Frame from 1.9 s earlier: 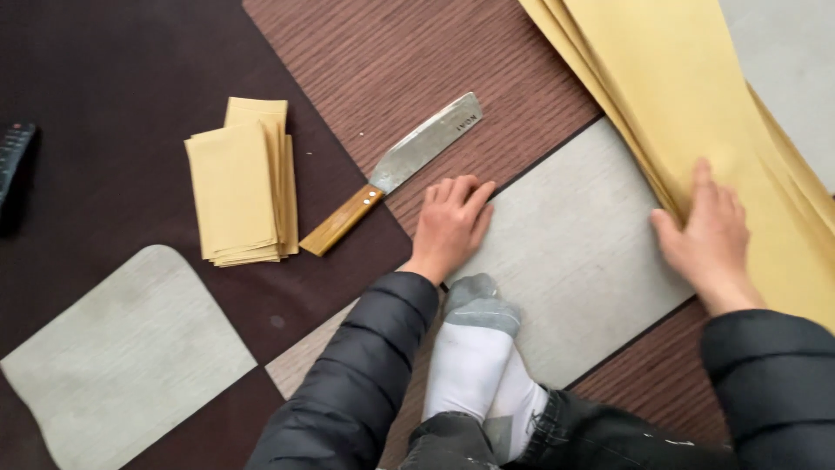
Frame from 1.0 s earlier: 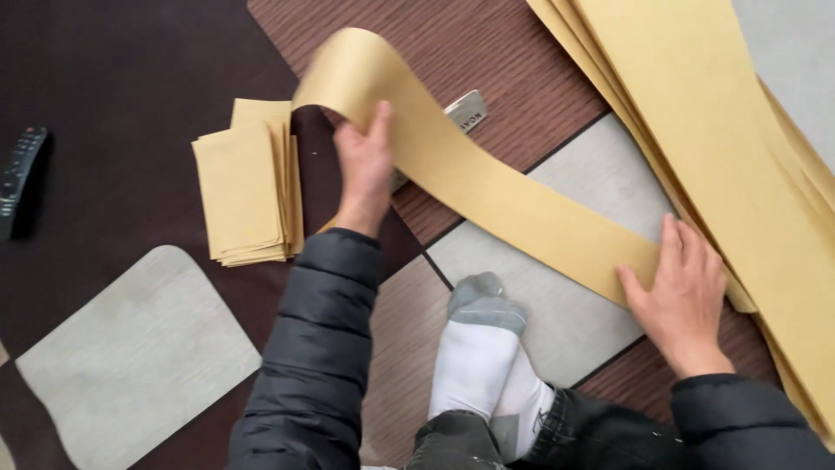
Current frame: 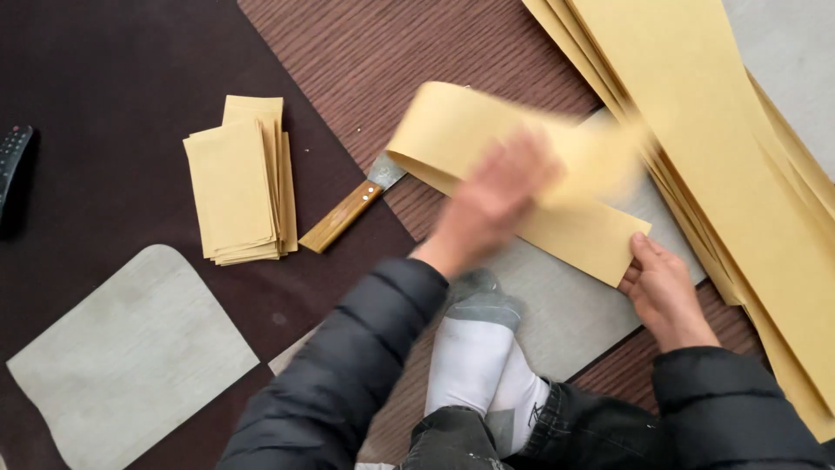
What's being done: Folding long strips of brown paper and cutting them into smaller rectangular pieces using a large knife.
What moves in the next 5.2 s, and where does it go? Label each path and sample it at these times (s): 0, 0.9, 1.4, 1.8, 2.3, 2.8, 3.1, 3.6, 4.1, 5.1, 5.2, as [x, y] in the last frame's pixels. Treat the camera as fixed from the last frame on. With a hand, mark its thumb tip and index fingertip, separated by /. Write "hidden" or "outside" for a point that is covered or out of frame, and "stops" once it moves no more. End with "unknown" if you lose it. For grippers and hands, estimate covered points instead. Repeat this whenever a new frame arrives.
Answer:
large knife with wooden handle: [388, 171] [388, 171] [388, 171] [388, 171] [388, 171] [388, 171] [387, 152] [376, 152] stops
brown paper strip: [450, 131] [523, 183] [521, 183] [560, 209] [570, 232] [565, 233] [567, 233] [568, 235] [571, 236] [570, 257] [572, 263]
left hand: [521, 191]/[544, 155] [555, 239]/[564, 214] [556, 239]/[564, 214] [527, 216]/[531, 176] [462, 210]/[462, 170] [451, 198]/[458, 175] [453, 200]/[466, 162] [451, 176]/[464, 150] [453, 209]/[468, 161] [483, 197]/[481, 186] [502, 206]/[501, 192]
right hand: [640, 239]/[621, 237] [627, 234]/[617, 237] [628, 234]/[617, 237] [665, 251]/[656, 249] [681, 267]/[667, 265] [680, 267]/[667, 266] [682, 268]/[670, 267] [682, 267]/[669, 265] [683, 269]/[670, 268] [651, 289]/[694, 295] [617, 275]/[668, 220]

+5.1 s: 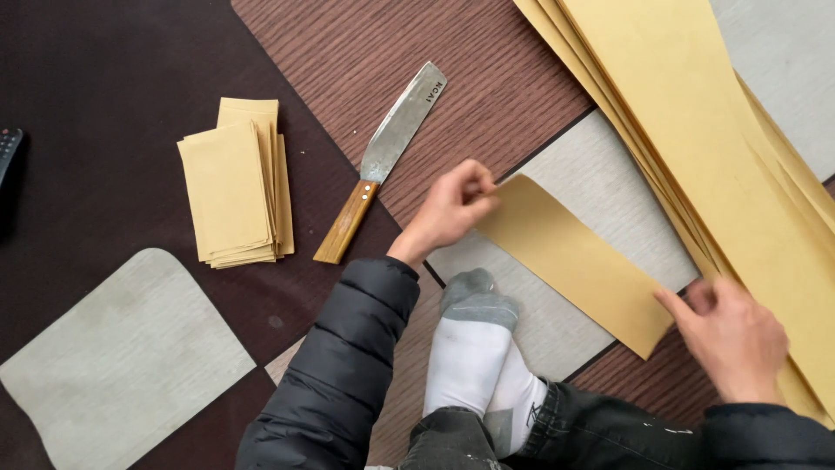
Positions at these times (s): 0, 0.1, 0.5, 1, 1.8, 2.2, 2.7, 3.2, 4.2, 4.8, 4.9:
large knife with wooden handle: [382, 158] [382, 158] [382, 158] [382, 158] [449, 201] [449, 210] [456, 203] [512, 186] [498, 195] [491, 198] [489, 196]
brown paper strip: [574, 264] [577, 269] [568, 282] [561, 280] [631, 252] [645, 249] [632, 250] [592, 254] [589, 257] stops
left hand: [489, 203]/[487, 192] [508, 212]/[507, 198] [510, 201]/[514, 188] [498, 187]/[496, 179] [420, 231]/[404, 209] [419, 240]/[408, 216] [427, 234]/[414, 209] [480, 216]/[466, 192] [461, 223]/[448, 197] [458, 227]/[445, 198] [455, 224]/[442, 194]
right hand: [653, 297]/[695, 303] [621, 281]/[670, 228] [580, 272]/[578, 284] [567, 281]/[573, 288] [653, 255]/[641, 272] [664, 252]/[647, 262] [650, 254]/[640, 269] [610, 256]/[603, 265] [609, 264]/[606, 273] [610, 272]/[608, 281] [609, 271]/[606, 280]

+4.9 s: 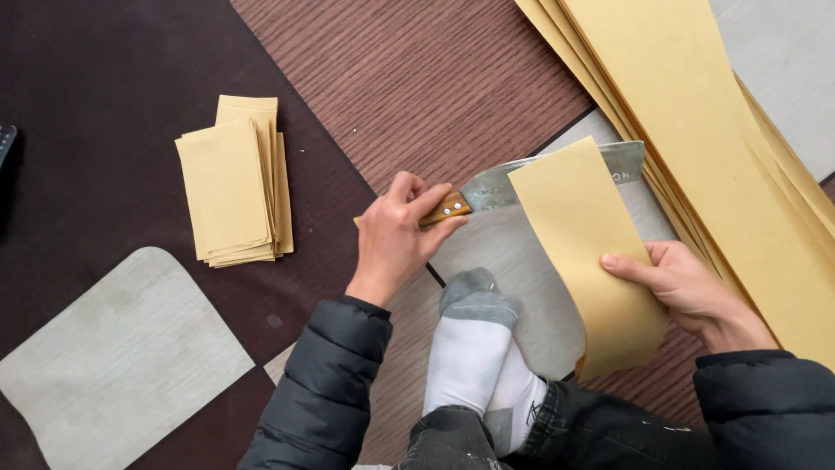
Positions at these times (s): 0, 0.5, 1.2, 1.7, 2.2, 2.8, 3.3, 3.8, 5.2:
large knife with wooden handle: [494, 191] [364, 137] [373, 143] stops
brown paper strip: [591, 253] [598, 253] [580, 236] [492, 191] [519, 199] [529, 214] [524, 216] stops
left hand: [460, 218]/[447, 189] [357, 177]/[335, 166] [519, 184]/[518, 165] [405, 148]/[412, 139] [527, 243]/[522, 200] [478, 214]/[490, 177] [475, 216]/[488, 182] [475, 217]/[488, 183] [467, 198]/[485, 166]
right hand: [613, 265]/[610, 275] [604, 245]/[609, 229] [600, 212]/[584, 215] [585, 243]/[579, 255] [571, 210]/[556, 230] [575, 225]/[575, 244] stops

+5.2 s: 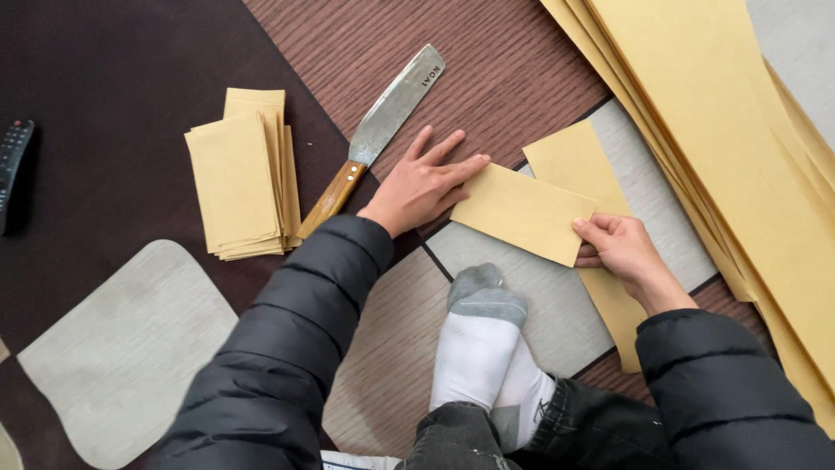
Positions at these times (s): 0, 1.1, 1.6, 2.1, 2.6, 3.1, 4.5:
large knife with wooden handle: [372, 140] [372, 140] [364, 138] [420, 172] [445, 197] [445, 195] [509, 185]
brown paper strip: [524, 214] [525, 238] [563, 220] [615, 209] [634, 206] [636, 207] [578, 217]
left hand: [467, 192]/[485, 159] [483, 189]/[487, 197] [368, 169]/[347, 146] [397, 209]/[380, 191] [419, 228]/[405, 204] [419, 227]/[404, 203] [479, 213]/[465, 186]
right hand: [577, 221]/[578, 240] [589, 250]/[565, 256] [582, 248]/[573, 250] [631, 235]/[622, 236] [650, 233]/[632, 236] [649, 233]/[632, 235] [594, 244]/[592, 251]

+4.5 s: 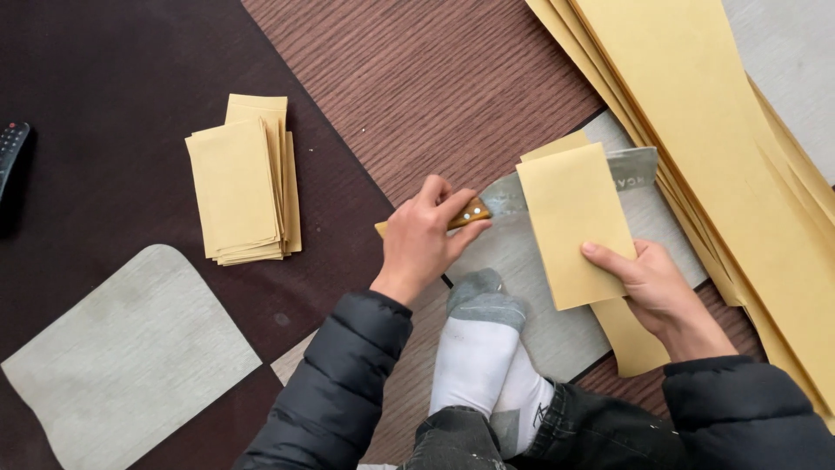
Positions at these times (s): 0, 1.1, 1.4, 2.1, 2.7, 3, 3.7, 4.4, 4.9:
large knife with wooden handle: [513, 195] [495, 202] [470, 207] [410, 165] stops
brown paper strip: [577, 226] [576, 237] [592, 242] [583, 246] [492, 191] [242, 180] stops
shorter brown paper strip: [626, 330] [626, 330] [626, 330] [626, 330] [626, 330] [600, 256] [594, 260] [512, 193] [558, 204]
left hand: [483, 221]/[470, 195] [465, 225]/[453, 197] [442, 231]/[432, 203] [398, 195]/[379, 175] [445, 200]/[443, 185] [210, 193]/[209, 179] [295, 183]/[288, 168] [432, 151]/[448, 154] [555, 253]/[563, 216]
right hand: [592, 252]/[589, 259] [591, 264]/[586, 268] [610, 270]/[604, 279] [598, 276]/[591, 279] [532, 243]/[536, 242] [626, 240]/[629, 232] [612, 260]/[622, 251] [602, 282]/[595, 285] [610, 218]/[593, 228]

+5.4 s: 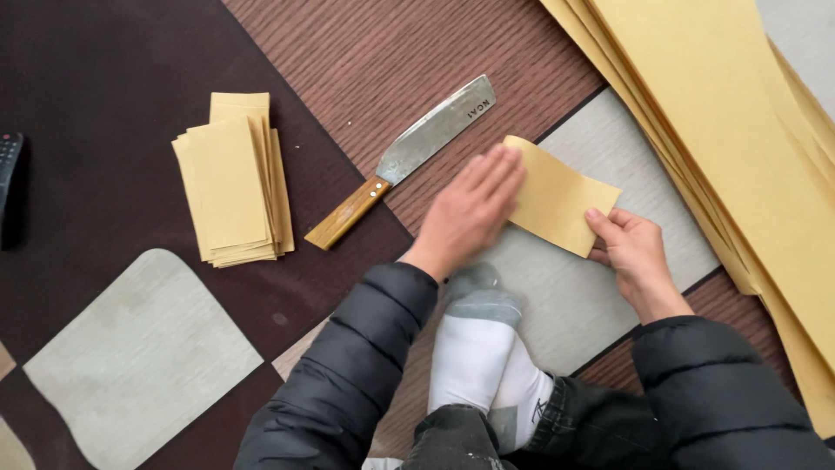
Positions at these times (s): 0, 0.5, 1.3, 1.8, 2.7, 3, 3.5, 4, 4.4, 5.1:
shorter brown paper strip: [552, 197] [548, 200] [557, 205] [558, 207] [556, 206] [557, 208] [563, 212] [536, 256] [530, 260] [595, 217]
left hand: [519, 202]/[528, 169] [493, 201]/[506, 165] [501, 201]/[511, 165] [500, 198]/[513, 161] [501, 180]/[520, 150] [491, 209]/[521, 157] [496, 196]/[485, 161] [500, 201]/[506, 210] [505, 197]/[512, 204] [389, 203]/[368, 175]
right hand: [593, 212]/[590, 219] [591, 212]/[587, 220] [607, 221]/[599, 226] [608, 222]/[600, 228] [608, 217]/[606, 223] [609, 219]/[607, 224] [610, 237]/[602, 245] [579, 277]/[562, 269] [552, 278]/[552, 278] [618, 241]/[602, 248]

